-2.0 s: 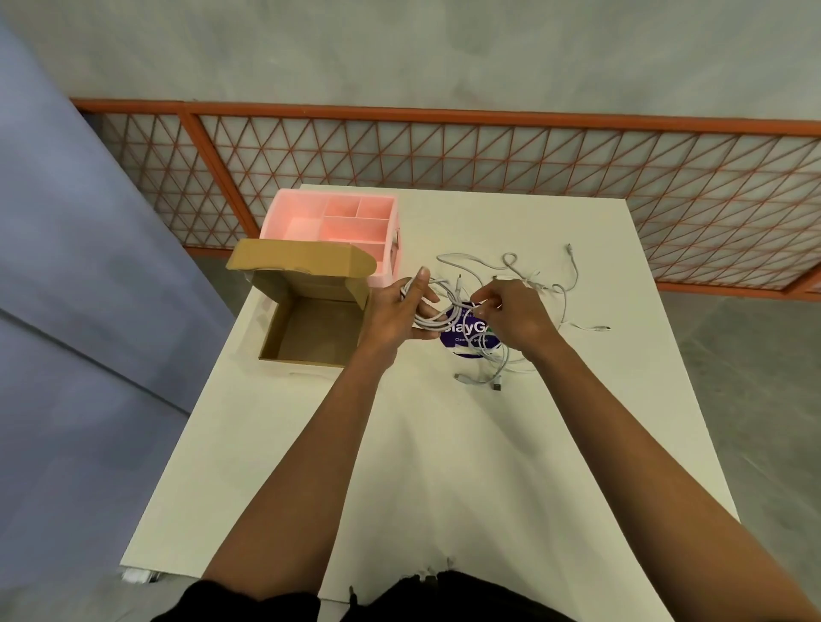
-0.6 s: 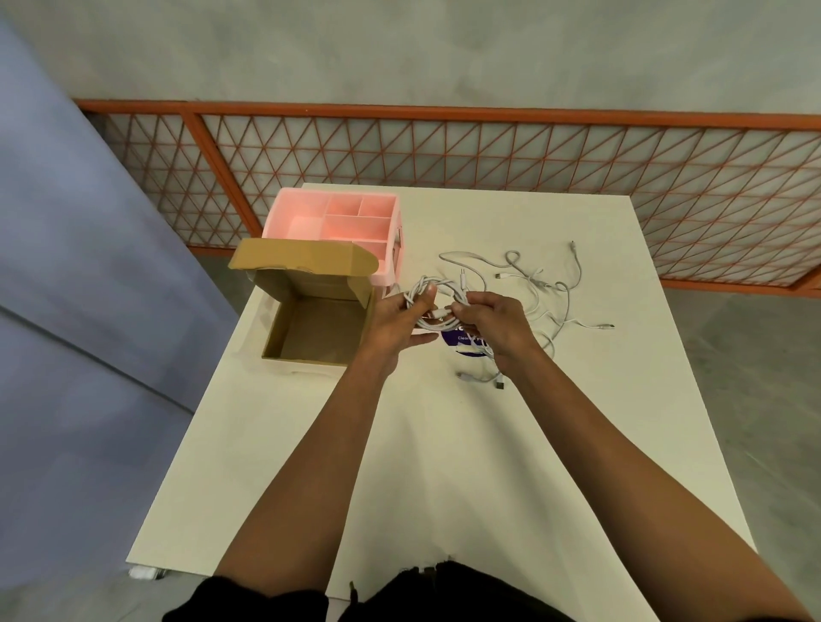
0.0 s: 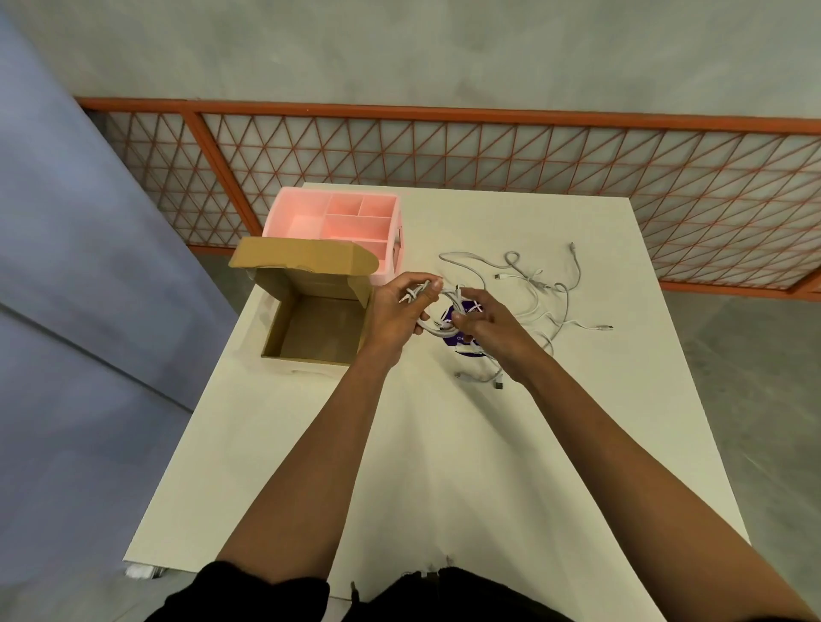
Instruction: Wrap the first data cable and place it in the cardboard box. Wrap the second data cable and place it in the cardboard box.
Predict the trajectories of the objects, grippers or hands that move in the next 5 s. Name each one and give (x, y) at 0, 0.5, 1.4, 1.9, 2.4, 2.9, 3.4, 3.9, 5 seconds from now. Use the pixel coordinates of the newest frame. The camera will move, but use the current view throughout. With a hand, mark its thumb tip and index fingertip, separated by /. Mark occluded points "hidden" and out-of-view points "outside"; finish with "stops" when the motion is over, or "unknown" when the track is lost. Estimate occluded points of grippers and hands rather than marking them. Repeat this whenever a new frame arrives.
white data cable: (436, 310) (432, 312) (438, 311) (442, 307) (413, 345) (332, 341) (317, 312) stops
left hand: (440, 282)/(439, 279) (437, 287)/(437, 283) (431, 286)/(442, 304) (432, 292)/(422, 291) (401, 333)/(395, 330) (313, 340)/(313, 335) (301, 323)/(304, 315) (292, 321)/(298, 316) (400, 315)/(399, 302)
right hand: (452, 313)/(452, 301) (444, 320)/(432, 321) (451, 313)/(452, 304) (443, 317)/(452, 315) (425, 342)/(432, 340) (360, 348)/(356, 343) (339, 314)/(331, 312) (340, 318)/(330, 314) (421, 282)/(412, 283)

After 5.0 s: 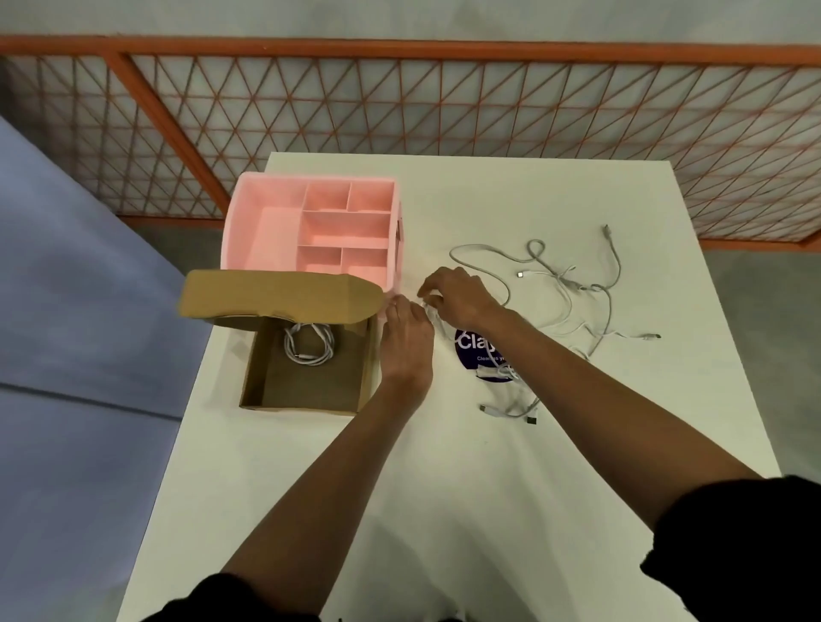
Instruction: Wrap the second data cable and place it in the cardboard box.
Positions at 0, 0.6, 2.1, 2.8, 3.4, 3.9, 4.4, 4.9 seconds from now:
white data cable: (488, 271) (461, 314) (445, 305) (429, 300) (413, 277) (420, 323) (432, 337) (443, 337)
left hand: (409, 341)/(407, 324) (413, 309)/(434, 290) (418, 293)/(460, 326) (408, 307)/(419, 325) (372, 263)/(409, 236) (434, 299)/(437, 268) (420, 356)/(471, 358) (445, 346)/(430, 388)
right hand: (432, 296)/(420, 293) (475, 324)/(455, 277) (437, 304)/(458, 301) (478, 275)/(476, 291) (458, 361)/(453, 379) (449, 364)/(465, 383) (493, 267)/(493, 283) (511, 258)/(493, 288)

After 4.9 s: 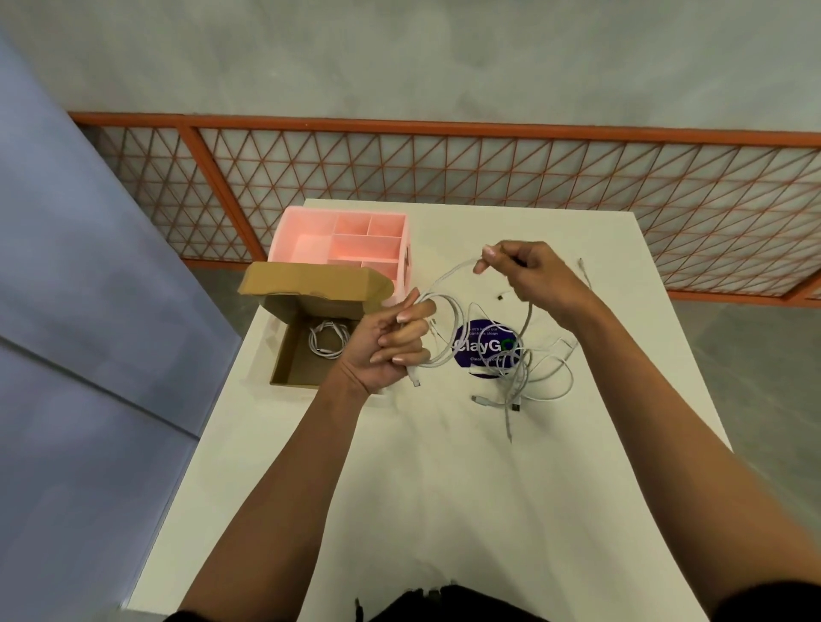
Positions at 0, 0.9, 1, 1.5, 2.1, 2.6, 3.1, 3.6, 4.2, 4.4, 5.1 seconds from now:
white data cable: (440, 323) (437, 314) (437, 316) (440, 310) (431, 312) (431, 325) (443, 340) (438, 336) (434, 327) stops
left hand: (437, 301)/(426, 325) (426, 292)/(416, 314) (432, 296)/(417, 319) (435, 290)/(458, 298) (432, 281)/(438, 260) (448, 311)/(443, 289) (441, 322)/(433, 343) (432, 314)/(420, 334) (428, 297)/(406, 324) (420, 293)/(401, 322) (416, 288)/(413, 319)
right hand: (485, 246)/(474, 270) (451, 286)/(445, 296) (457, 268)/(455, 281) (469, 262)/(466, 280) (455, 363)/(455, 387) (448, 335)/(469, 359) (487, 294)/(495, 296) (498, 276)/(495, 293) (458, 321)/(448, 344) (449, 307)/(457, 353) (440, 316)/(446, 341)

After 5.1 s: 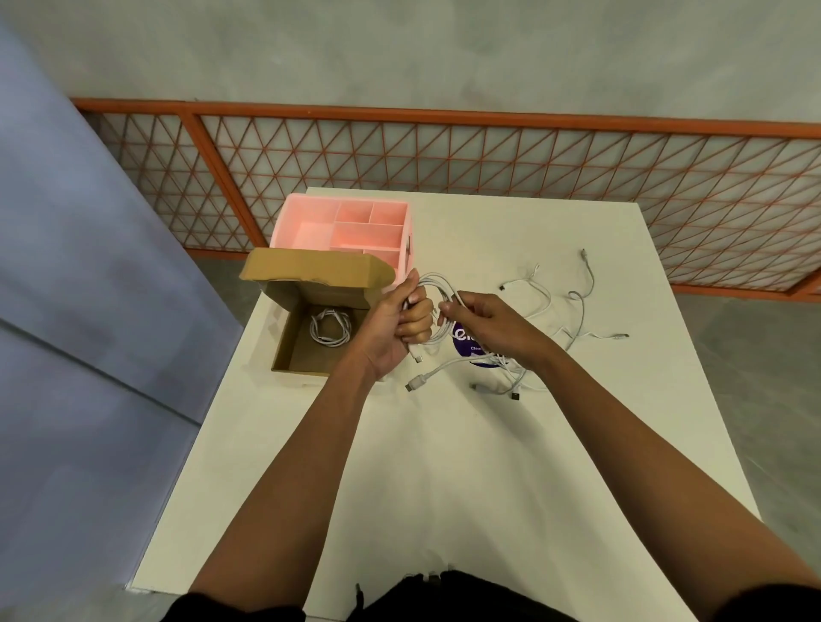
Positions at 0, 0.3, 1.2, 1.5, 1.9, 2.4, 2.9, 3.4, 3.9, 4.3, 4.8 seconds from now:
white data cable: (435, 309) (436, 313) (434, 322) (430, 327) (427, 325) (425, 317) (419, 319) (424, 322) (425, 320) (422, 318) (420, 328)
left hand: (417, 274)/(414, 305) (425, 282)/(421, 311) (425, 294)/(404, 321) (424, 297)/(395, 320) (423, 293)/(396, 316) (414, 289)/(399, 315) (409, 290)/(397, 315) (411, 296)/(400, 323) (415, 287)/(406, 316) (413, 280)/(400, 308) (417, 289)/(410, 322)
right hand: (441, 303)/(447, 327) (445, 301)/(449, 317) (493, 280)/(483, 285) (473, 271)/(462, 273) (432, 304)/(426, 297) (429, 321)/(415, 305) (438, 339)/(426, 339) (466, 244)/(455, 245) (496, 253)/(495, 258) (434, 323)/(446, 317) (426, 333)/(437, 329)

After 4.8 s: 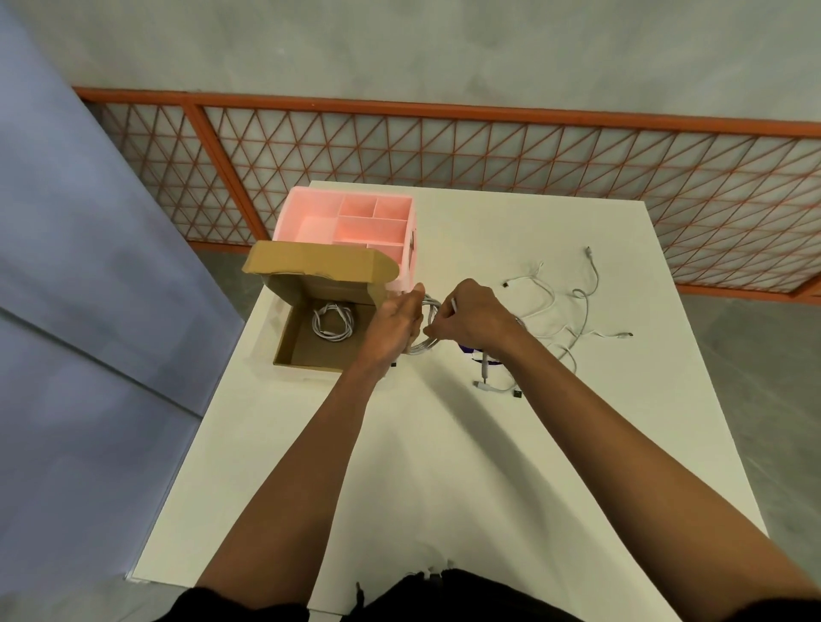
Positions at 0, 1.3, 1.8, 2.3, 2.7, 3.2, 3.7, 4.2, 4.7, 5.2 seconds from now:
white data cable: (423, 324) (420, 330) (419, 322) (424, 326) (428, 327) (418, 323) (412, 319) (406, 328) (400, 325) (425, 329)
left hand: (421, 285)/(413, 318) (436, 310)/(433, 315) (425, 298)/(423, 306) (435, 302)/(435, 308) (439, 305)/(440, 312) (427, 307)/(428, 304) (421, 293)/(417, 303) (417, 306)/(413, 309) (402, 298)/(408, 309) (409, 305)/(420, 316)
right hand: (430, 329)/(441, 325) (462, 285)/(467, 308) (492, 284)/(479, 288) (468, 281)/(458, 280) (443, 312)/(445, 304) (424, 295)/(419, 315) (431, 335)/(434, 318) (437, 310)/(421, 306) (474, 280)/(461, 286) (484, 279)/(481, 276)

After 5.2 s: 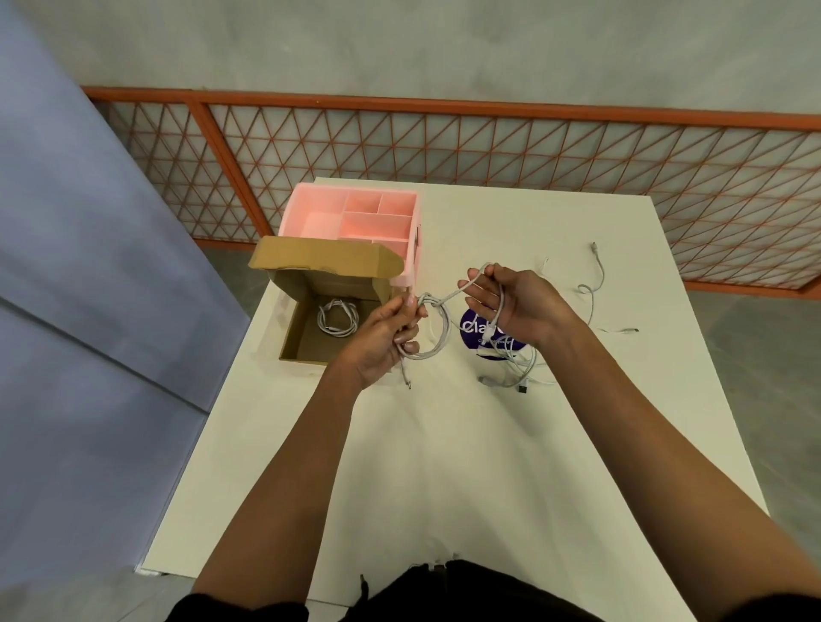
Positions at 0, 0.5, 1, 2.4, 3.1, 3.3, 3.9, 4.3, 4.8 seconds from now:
left hand: (414, 300)/(425, 311) (448, 303)/(447, 310) (434, 300)/(435, 293) (441, 304)/(438, 300) (430, 305)/(425, 302) (433, 311)/(428, 307) (423, 303)/(420, 304) (426, 316)/(424, 314) (450, 309)/(445, 299)
right hand: (489, 274)/(486, 270) (498, 288)/(493, 283) (485, 287)/(471, 295) (435, 324)/(429, 323) (450, 353)/(425, 348) (457, 345)/(438, 347) (498, 324)/(491, 316) (501, 308)/(491, 302) (497, 291)/(485, 295)

